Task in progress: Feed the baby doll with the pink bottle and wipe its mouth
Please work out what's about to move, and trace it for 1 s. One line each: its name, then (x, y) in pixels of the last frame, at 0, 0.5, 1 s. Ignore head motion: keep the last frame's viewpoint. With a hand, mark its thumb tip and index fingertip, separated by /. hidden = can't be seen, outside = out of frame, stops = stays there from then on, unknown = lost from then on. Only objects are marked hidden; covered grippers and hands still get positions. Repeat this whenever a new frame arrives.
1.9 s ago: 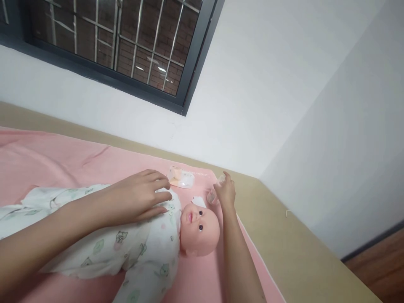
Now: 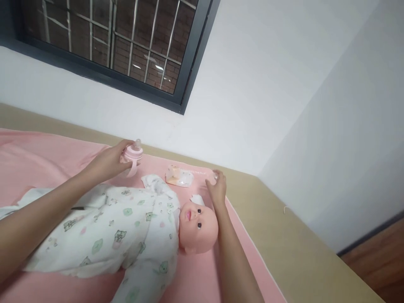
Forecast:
pink baby bottle: (132, 158) (124, 171) (121, 173)
clear bottle cap: (213, 178) (208, 191) (209, 192)
left hand: (133, 157)/(134, 145) (121, 165)/(124, 158) (117, 173)/(118, 146)
right hand: (209, 181)/(214, 171) (206, 194)/(210, 184) (209, 187)/(213, 183)

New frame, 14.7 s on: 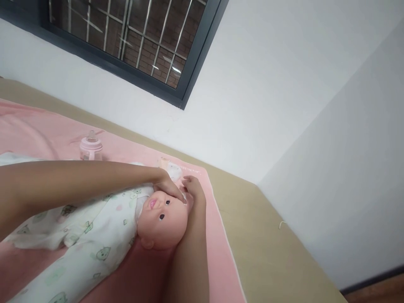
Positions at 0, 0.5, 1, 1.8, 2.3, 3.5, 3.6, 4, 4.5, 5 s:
white folded wipe: hidden (179, 195) (177, 185) (146, 184) (144, 201) (153, 192) (152, 192) (151, 198) (153, 192) (141, 199)
left hand: (190, 207)/(182, 215) (181, 193)/(180, 193) (179, 186)/(181, 178) (155, 192)/(151, 190) (146, 204)/(148, 209) (147, 190)/(157, 197) (148, 189)/(157, 197) (151, 196)/(158, 205) (155, 190)/(160, 198) (145, 203)/(149, 208)
right hand: (182, 184)/(183, 179) (181, 200)/(182, 192) (177, 181)/(183, 178) (178, 174)/(176, 174) stops

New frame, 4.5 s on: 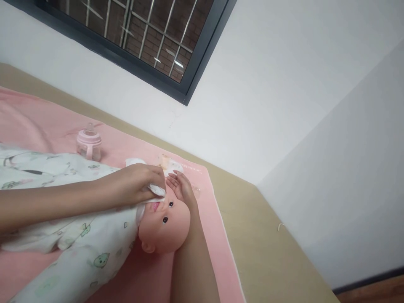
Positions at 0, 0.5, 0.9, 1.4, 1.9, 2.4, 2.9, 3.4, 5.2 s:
white folded wipe: (156, 193) (142, 200) (144, 198) (149, 193) (153, 192) (149, 203) (153, 196) (154, 180) (172, 190)
left hand: (158, 191)/(163, 200) (147, 205)/(151, 211) (146, 199)/(153, 208) (150, 194)/(157, 201) (148, 190)/(161, 199) (145, 201)/(159, 211) (150, 195)/(162, 201) (159, 176)/(167, 166) (86, 144)/(93, 144)
right hand: (177, 173)/(175, 172) (177, 172)/(175, 172) (177, 172)/(175, 172) (177, 173)/(175, 172) (177, 172)/(175, 172) (177, 173)/(175, 172) (176, 172)/(175, 172) (187, 168)/(183, 172) (193, 195)/(202, 187)

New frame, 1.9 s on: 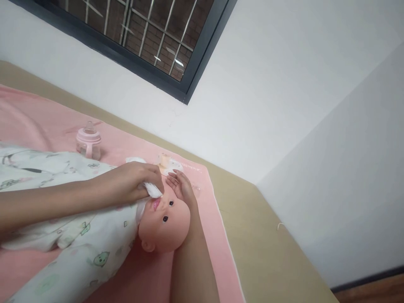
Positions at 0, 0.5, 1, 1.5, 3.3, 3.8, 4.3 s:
pink baby bottle: (89, 143) (89, 143) (89, 143) (89, 143) (84, 138) (102, 123) (99, 147)
clear bottle cap: (196, 190) (196, 190) (196, 190) hidden (197, 193) (211, 170) (148, 151)
white folded wipe: (153, 191) (149, 202) (153, 195) (154, 179) (172, 189) (172, 189) hidden
left hand: (148, 189)/(161, 197) (145, 200)/(159, 210) (150, 194)/(162, 200) (159, 175)/(167, 165) (86, 142)/(92, 142) (109, 136)/(125, 126) (114, 172)/(148, 145)
right hand: (177, 171)/(175, 171) (177, 172)/(175, 171) (176, 171)/(175, 171) (187, 167)/(183, 171) (193, 194)/(201, 186) (202, 170)/(217, 165) (122, 162)/(147, 134)

